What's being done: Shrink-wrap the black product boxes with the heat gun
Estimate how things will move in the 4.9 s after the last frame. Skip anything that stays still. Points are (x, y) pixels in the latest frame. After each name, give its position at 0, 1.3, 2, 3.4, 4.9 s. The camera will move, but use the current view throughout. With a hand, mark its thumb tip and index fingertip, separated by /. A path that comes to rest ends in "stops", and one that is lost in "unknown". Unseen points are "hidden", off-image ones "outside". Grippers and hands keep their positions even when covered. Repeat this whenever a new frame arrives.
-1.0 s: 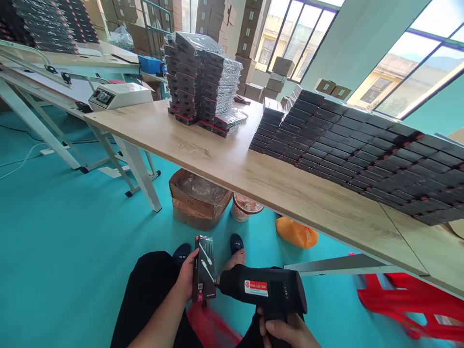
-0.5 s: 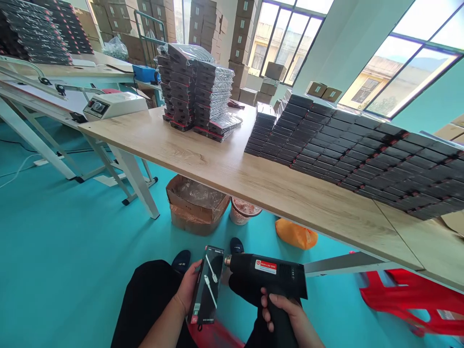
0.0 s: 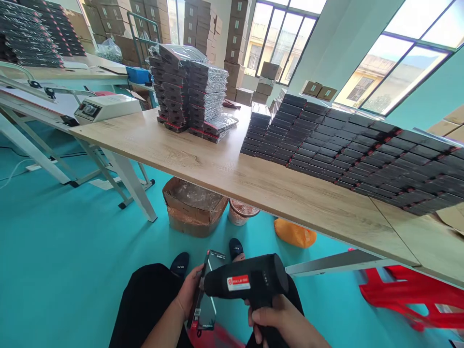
black heat gun: (252, 281) (264, 264) (252, 253) (266, 288) (265, 296)
black cable box in shrink film: (207, 293) (206, 291) (208, 288) (199, 271) (195, 269)
left hand: (206, 263)/(211, 267) (206, 265)/(211, 265) (206, 262)/(212, 265) (191, 258)/(195, 262) (191, 266)/(196, 256)
right hand: (250, 311)/(245, 303) (261, 283)/(254, 281) (246, 286)/(243, 283) (260, 321)/(254, 319) (267, 327)/(257, 317)

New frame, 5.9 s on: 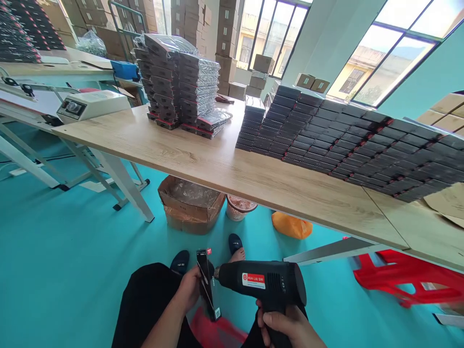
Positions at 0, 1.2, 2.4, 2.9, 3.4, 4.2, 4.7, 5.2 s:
black heat gun: (265, 283) (273, 280) (266, 265) (236, 294) (255, 297) (255, 278) (265, 273) (278, 285)
black cable box in shrink film: (208, 284) (196, 282) (203, 287) (204, 284) (206, 280) (196, 267) (193, 264) (196, 269)
left hand: (206, 273)/(205, 272) (194, 253)/(209, 259) (206, 260)/(212, 267) unknown
right hand: (264, 311)/(256, 305) (277, 300)/(268, 299) (264, 289)/(255, 286) (250, 333)/(249, 322) (268, 344)/(266, 328) (248, 313)/(244, 308) (258, 302)/(253, 297) (279, 314)/(268, 308)

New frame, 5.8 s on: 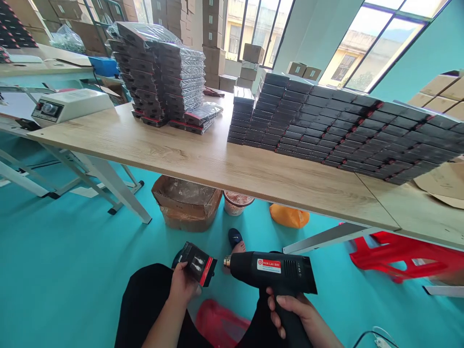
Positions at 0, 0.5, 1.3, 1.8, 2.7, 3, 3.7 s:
black heat gun: (277, 273) (275, 283) (272, 273) (275, 266) (268, 260) (274, 261) (260, 264)
black cable box in shrink film: (196, 263) (197, 268) (209, 284) (215, 266) (217, 265) (217, 263) (212, 265)
left hand: (191, 263)/(191, 255) (189, 268)/(189, 260) (202, 273)/(202, 270) (208, 273)/(211, 261) (204, 271)/(210, 260) stops
right hand: (276, 293)/(267, 292) (277, 310)/(269, 307) (270, 298)/(262, 294) (276, 286)/(267, 282) (266, 278)/(263, 277) (275, 278)/(270, 277) (253, 294)/(250, 287)

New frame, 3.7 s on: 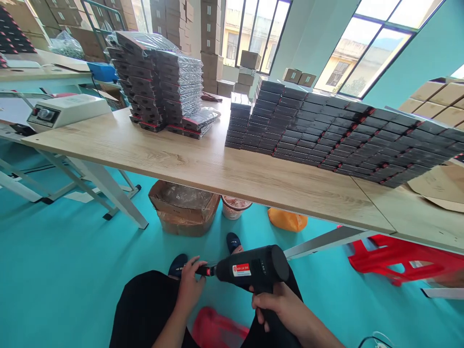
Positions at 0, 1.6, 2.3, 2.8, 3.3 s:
black heat gun: (255, 269) (256, 265) (247, 269) (255, 283) (241, 264)
black cable box in shrink film: (207, 271) hidden (201, 287) (203, 288) (205, 289)
right hand: (248, 300)/(245, 293) (254, 294)/(252, 288) (253, 303)/(250, 294) (250, 320)/(249, 320) (240, 295)/(238, 286)

